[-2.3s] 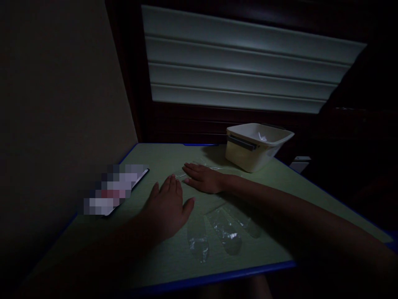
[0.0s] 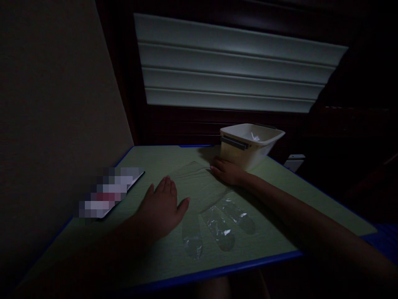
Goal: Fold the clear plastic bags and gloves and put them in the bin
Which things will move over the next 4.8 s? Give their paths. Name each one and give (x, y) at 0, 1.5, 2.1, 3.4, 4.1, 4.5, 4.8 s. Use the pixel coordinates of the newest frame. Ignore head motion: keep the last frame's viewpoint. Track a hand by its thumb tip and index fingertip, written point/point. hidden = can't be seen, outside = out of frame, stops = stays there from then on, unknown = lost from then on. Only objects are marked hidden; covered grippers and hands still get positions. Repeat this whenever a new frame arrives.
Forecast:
left hand: (186, 200)/(173, 184) (185, 200)/(173, 183) (184, 185)/(172, 182) (183, 185)/(178, 173) stops
right hand: (208, 167)/(208, 163) (229, 179)/(225, 169) (193, 197)/(191, 181) (198, 197)/(198, 175) (247, 217)/(234, 193) (212, 192)/(206, 173) (189, 184)/(188, 172)

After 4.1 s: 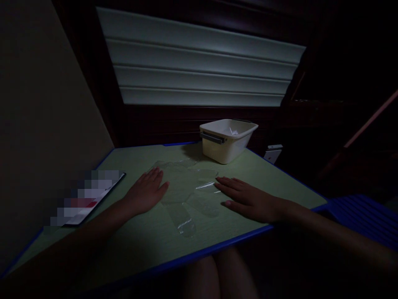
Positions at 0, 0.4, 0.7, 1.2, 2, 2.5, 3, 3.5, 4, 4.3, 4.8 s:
left hand: (167, 184)/(163, 173) (168, 184)/(163, 174) (167, 185)/(164, 174) (168, 185)/(163, 174) (163, 182)/(155, 169) (174, 203)/(175, 210) (174, 207)/(175, 212) (174, 212)/(181, 207) (177, 205)/(178, 210) (176, 203)/(177, 211) (177, 203)/(179, 208)
right hand: (223, 206)/(214, 186) (191, 187)/(186, 170) (171, 182)/(170, 171) (197, 174)/(196, 165) (194, 186)/(191, 173) (199, 179)/(196, 167) (196, 233)/(196, 226) (193, 217)/(196, 219) (190, 208)/(197, 211) (194, 198)/(195, 202) (191, 212)/(188, 204)

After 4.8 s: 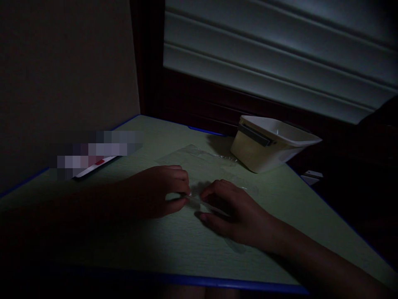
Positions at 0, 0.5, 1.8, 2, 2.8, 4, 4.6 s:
left hand: (187, 197)/(187, 203) (185, 199)/(181, 205) (191, 192)/(182, 199) (189, 193)/(184, 196) (191, 203)/(186, 206) (194, 224)/(188, 213) (198, 222)/(193, 208)
right hand: (201, 216)/(200, 204) (201, 197)/(201, 207) (204, 200)/(203, 165) (204, 200)/(204, 163) (209, 202)/(199, 203) (215, 218)/(205, 186) (201, 228)/(192, 190)

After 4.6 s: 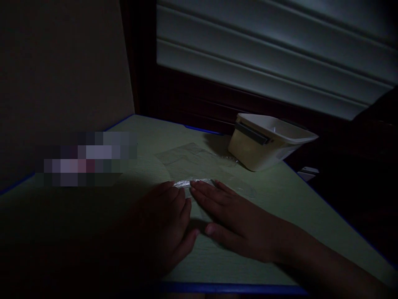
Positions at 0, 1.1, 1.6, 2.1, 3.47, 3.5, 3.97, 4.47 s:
clear plastic glove: (197, 179) (201, 185) (204, 189) (203, 192) (199, 197) (199, 197) (198, 192) (198, 191)
left hand: (196, 226)/(191, 210) (193, 222)/(189, 226) (188, 210)/(199, 208) (190, 211)/(192, 221) (189, 222)/(187, 230) (190, 223)/(187, 230) (192, 244)/(181, 236) (192, 249)/(181, 237)
right hand: (199, 232)/(190, 192) (221, 216)/(220, 218) (223, 226)/(219, 233) (222, 240)/(220, 250) (211, 227)/(204, 219) (210, 228)/(204, 221) (211, 222)/(207, 225) (205, 208)/(202, 188)

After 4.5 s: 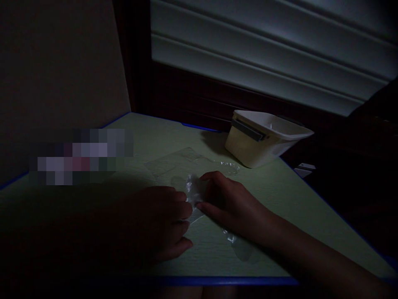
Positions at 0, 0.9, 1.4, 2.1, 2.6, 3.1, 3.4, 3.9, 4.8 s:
clear plastic glove: (193, 188) (194, 186) (193, 186) (193, 187) (194, 183) (197, 189) (199, 192) stops
right hand: (201, 205)/(198, 185) (201, 228)/(195, 235) (202, 229)/(195, 233) (202, 226)/(194, 232) (209, 221)/(187, 221) (217, 192)/(214, 198) (216, 199)/(213, 207) (216, 217)/(210, 218) (215, 232)/(213, 240)

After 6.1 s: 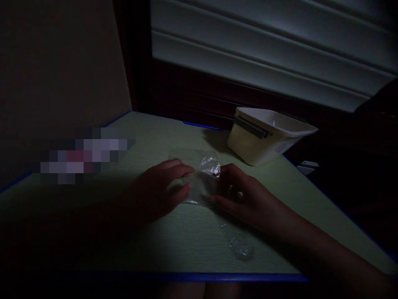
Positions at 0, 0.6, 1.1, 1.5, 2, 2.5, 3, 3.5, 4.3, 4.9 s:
clear plastic glove: (201, 182) (199, 184) (200, 186) (200, 186) (200, 186) (200, 187) (201, 188) (202, 190) stops
left hand: (187, 181)/(194, 175) (191, 210)/(188, 228) (187, 205)/(188, 217) (188, 210)/(187, 220) (186, 211)/(185, 222) (187, 208)/(186, 220) (186, 207)/(188, 218) (192, 220)/(194, 228) (188, 217)/(190, 233) (188, 224)/(185, 236)
right hand: (210, 199)/(214, 186) (225, 195)/(205, 199) (223, 210)/(195, 210) (213, 207)/(194, 206) (227, 185)/(207, 180) (222, 188)/(201, 187) (215, 185)/(210, 188) (234, 255)/(228, 246) (231, 250)/(228, 254) (230, 241)/(232, 253)

